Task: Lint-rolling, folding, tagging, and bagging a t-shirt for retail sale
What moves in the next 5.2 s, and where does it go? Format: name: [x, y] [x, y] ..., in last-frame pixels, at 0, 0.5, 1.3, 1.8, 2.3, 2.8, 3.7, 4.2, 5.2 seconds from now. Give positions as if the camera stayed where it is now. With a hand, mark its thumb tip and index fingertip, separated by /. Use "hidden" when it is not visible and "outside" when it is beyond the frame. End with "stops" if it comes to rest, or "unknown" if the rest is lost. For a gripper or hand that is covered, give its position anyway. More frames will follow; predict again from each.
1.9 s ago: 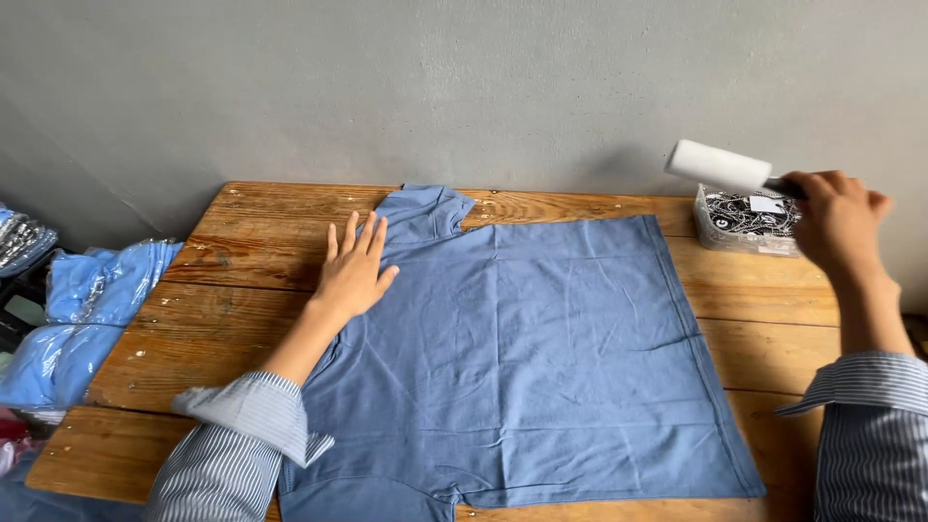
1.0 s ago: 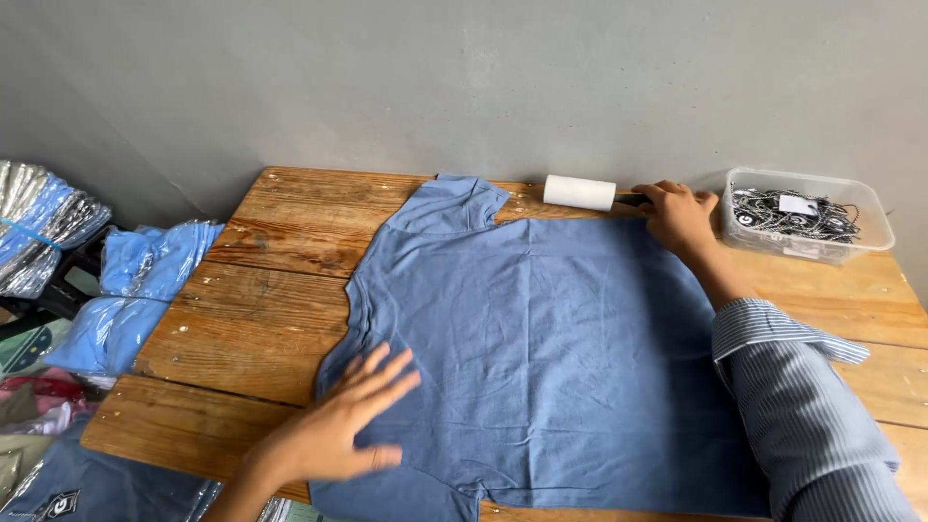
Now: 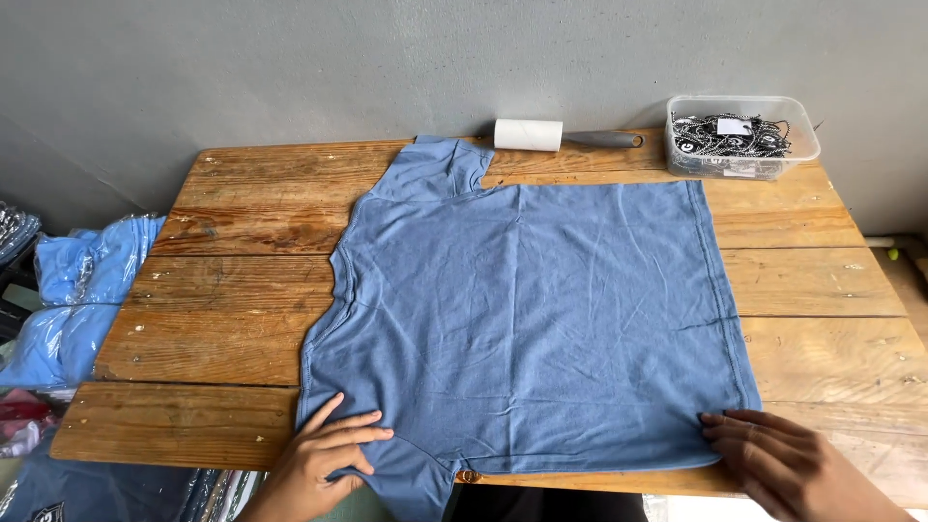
blue t-shirt: [522, 326] [524, 292] [521, 292] [513, 293] [518, 301] [519, 295] [527, 319] [530, 318] [520, 306]
left hand: [373, 477]/[363, 477] [336, 270]/[381, 258] [370, 310]/[382, 308] [365, 309]/[372, 308] [361, 355]/[339, 315] [444, 397]/[462, 354] [321, 282]/[333, 283] [370, 233]/[371, 236] [387, 248]/[393, 222]
right hand: [732, 482]/[712, 447] [709, 346]/[686, 343] [712, 373]/[697, 357] [711, 374]/[698, 359] [719, 388]/[726, 361] [704, 447]/[633, 391] [675, 296]/[668, 270] [682, 233]/[684, 234] [687, 222]/[686, 215]

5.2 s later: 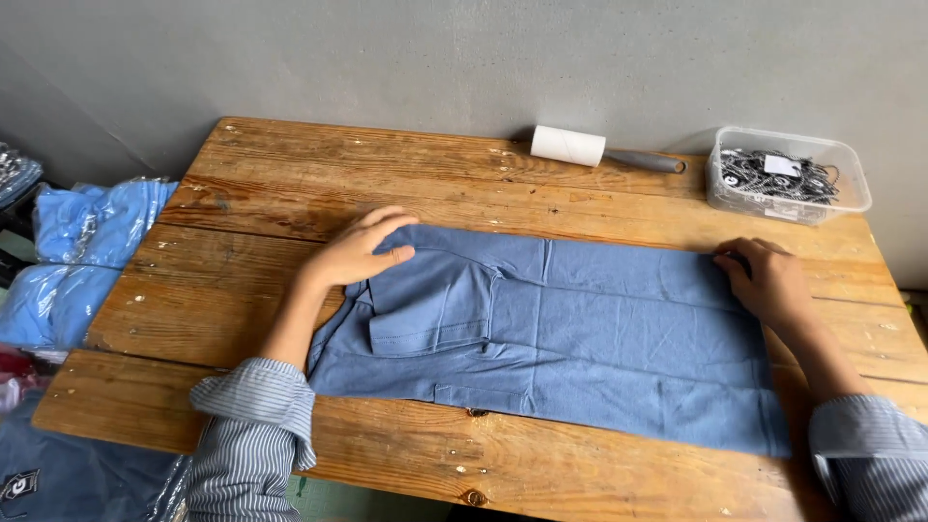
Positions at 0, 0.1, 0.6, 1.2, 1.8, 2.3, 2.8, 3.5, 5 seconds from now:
white lint roller with grey handle: [594, 151] [594, 151] [594, 151] [594, 151] [589, 146] [530, 294] [757, 257] [747, 265] [547, 188]
clear plastic tub of hang tags: [784, 175] [784, 175] [784, 175] [784, 175] [784, 175] [784, 175] [784, 175] [784, 175] [586, 156]
left hand: [411, 252]/[418, 223] [404, 240]/[406, 209] [434, 296]/[433, 247] [564, 323]/[552, 254] [437, 278]/[426, 239] [436, 275]/[426, 238] [429, 276]/[419, 240] [419, 275]/[412, 241] [414, 277]/[408, 244]
right hand: [721, 259]/[720, 252] [730, 253]/[736, 236] [667, 312]/[659, 267] [750, 329]/[776, 284] [627, 176]/[627, 150] [596, 357]/[560, 306] [772, 331]/[771, 281] [763, 322]/[766, 282] [608, 207]/[616, 193]

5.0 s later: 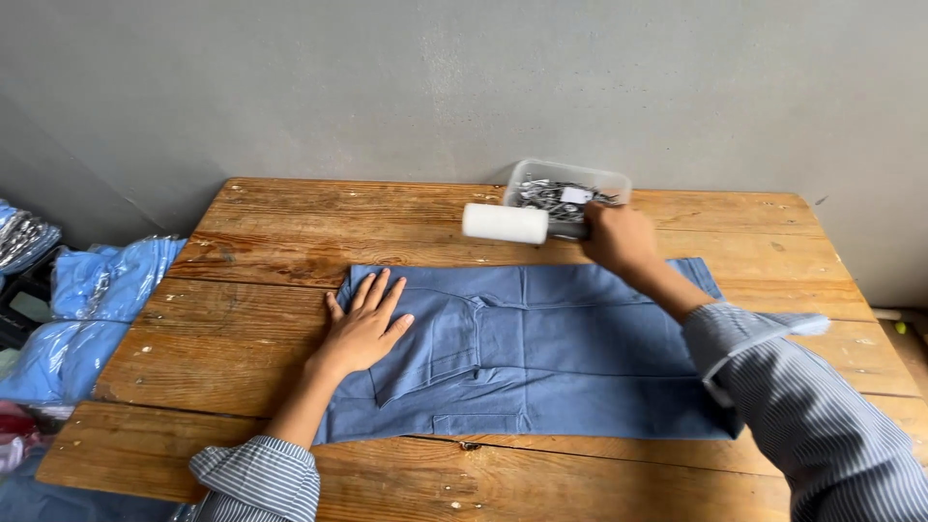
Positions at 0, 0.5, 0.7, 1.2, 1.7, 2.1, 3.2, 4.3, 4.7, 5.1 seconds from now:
white lint roller with grey handle: [531, 226] [526, 304] [578, 332] [728, 301] [697, 384] [658, 457] [640, 374] [375, 438] [449, 370] [427, 360]
clear plastic tub of hang tags: [566, 196] [476, 194] stops
left hand: [410, 314]/[404, 284] [423, 336]/[413, 294] [528, 346]/[516, 294] [516, 339]/[508, 297] [502, 386]/[487, 336] [503, 388]/[490, 338] [359, 400]/[374, 369] [335, 340]/[363, 328] [323, 323]/[361, 299] [319, 349]/[316, 296]
right hand: [589, 241]/[595, 227] [577, 346]/[578, 309] [632, 389]/[614, 347] [760, 370]/[752, 333] [732, 450]/[721, 398] outside/[693, 484] [700, 442]/[681, 395] [448, 484]/[417, 440] [514, 426]/[486, 382] [506, 399]/[470, 366]

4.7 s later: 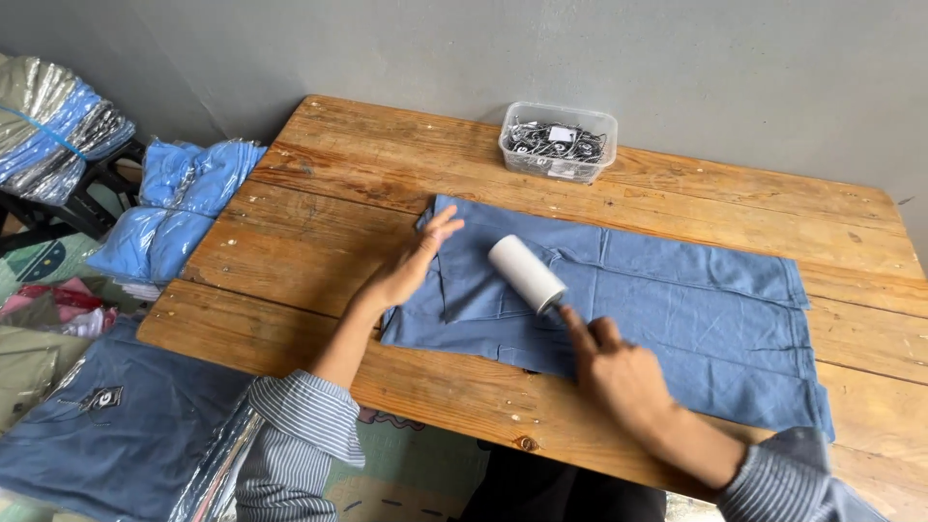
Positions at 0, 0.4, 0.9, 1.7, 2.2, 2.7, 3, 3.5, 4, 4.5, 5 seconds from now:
blue t-shirt: [597, 304] [597, 304] [597, 304] [597, 304] [597, 304] [597, 304] [597, 304] [597, 304] [597, 304] [615, 319] [813, 332]
white lint roller with grey handle: [544, 291] [533, 275] [542, 268] [563, 257] [631, 282] [739, 279] [846, 273] [709, 175] [707, 159] stops
left hand: [433, 230]/[459, 218] [443, 246]/[444, 198] [489, 291]/[463, 242] [514, 257]/[490, 220] [570, 277]/[562, 247] [622, 277]/[606, 237] [615, 286]/[601, 242] [562, 236]/[550, 211] [627, 243]/[616, 236] [848, 281]/[835, 283] outside
right hand: [584, 357]/[565, 313] [590, 327]/[561, 292] [591, 295]/[570, 271] [601, 298]/[589, 273] [668, 340]/[655, 305] [765, 341]/[760, 302] [863, 327]/[856, 291] [748, 195]/[745, 176] [781, 258]/[790, 226] [840, 325]/[869, 288] outside

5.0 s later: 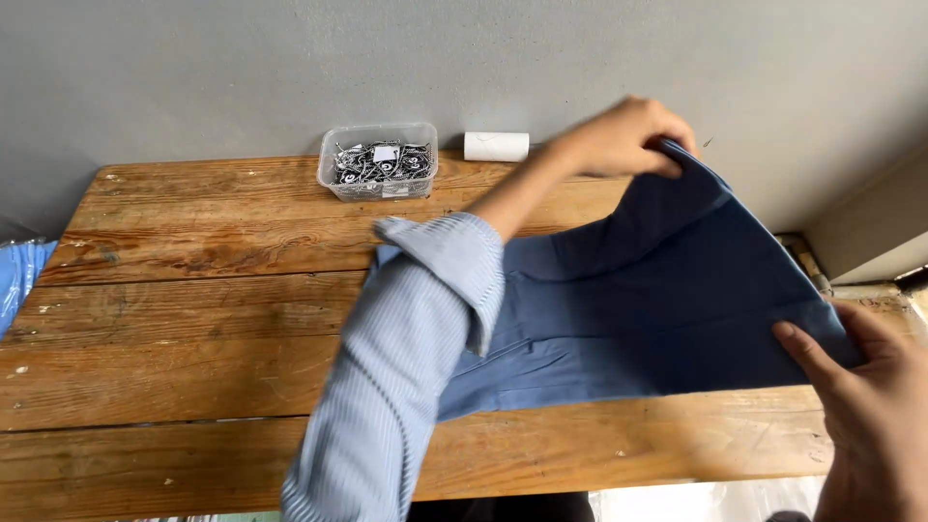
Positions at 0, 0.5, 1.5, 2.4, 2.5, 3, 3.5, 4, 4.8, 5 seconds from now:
blue t-shirt: [609, 304] [476, 327] stops
white lint roller with grey handle: [516, 146] [516, 146] [516, 146] [516, 146] [517, 150] [529, 254] [560, 272] [516, 269] [467, 270] [431, 267]
left hand: [673, 175]/[695, 165] [365, 228]/[390, 237] [441, 349]/[448, 293] [536, 416]/[565, 351] [537, 413]/[564, 354] [553, 437]/[583, 382] [552, 437]/[582, 382] [497, 434]/[524, 377] [487, 447]/[515, 386] [489, 447]/[515, 385]
right hand: [778, 324]/[802, 303] [399, 387]/[388, 353] [493, 380]/[489, 319] [560, 162]/[551, 135] [550, 162]/[551, 142] [586, 265]/[557, 242] [627, 279]/[591, 261] [577, 277]/[550, 265] [534, 276]/[502, 260] [481, 262]/[456, 253]

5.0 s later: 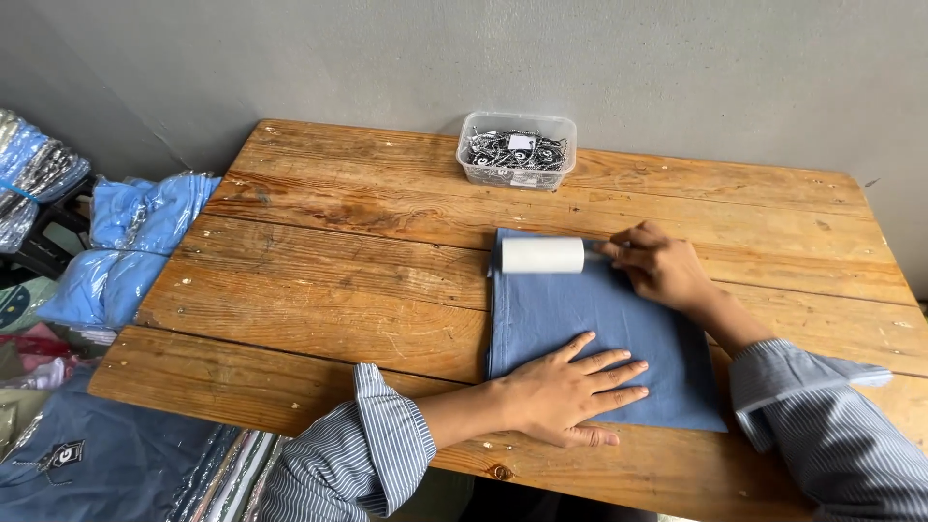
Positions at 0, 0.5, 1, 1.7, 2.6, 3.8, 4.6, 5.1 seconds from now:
blue t-shirt: [600, 325] [600, 325] [600, 325] [600, 325] [603, 313] [620, 330] stops
white lint roller with grey handle: [570, 255] [627, 296] [630, 419] [677, 401] [773, 332] [698, 287] [679, 208] [572, 239]
left hand: [616, 444]/[647, 390] [546, 275]/[553, 248] [542, 274]/[553, 247] [591, 307]/[579, 262] [673, 220]/[672, 221] [599, 485]/[635, 416] [589, 491]/[620, 410] [582, 493]/[572, 393]
right hand: [617, 261]/[595, 247] [688, 335]/[664, 302] [701, 469]/[678, 437] [720, 468]/[715, 430] [703, 389]/[751, 418] [724, 329]/[734, 316] [718, 226]/[717, 220] [612, 252]/[607, 230]

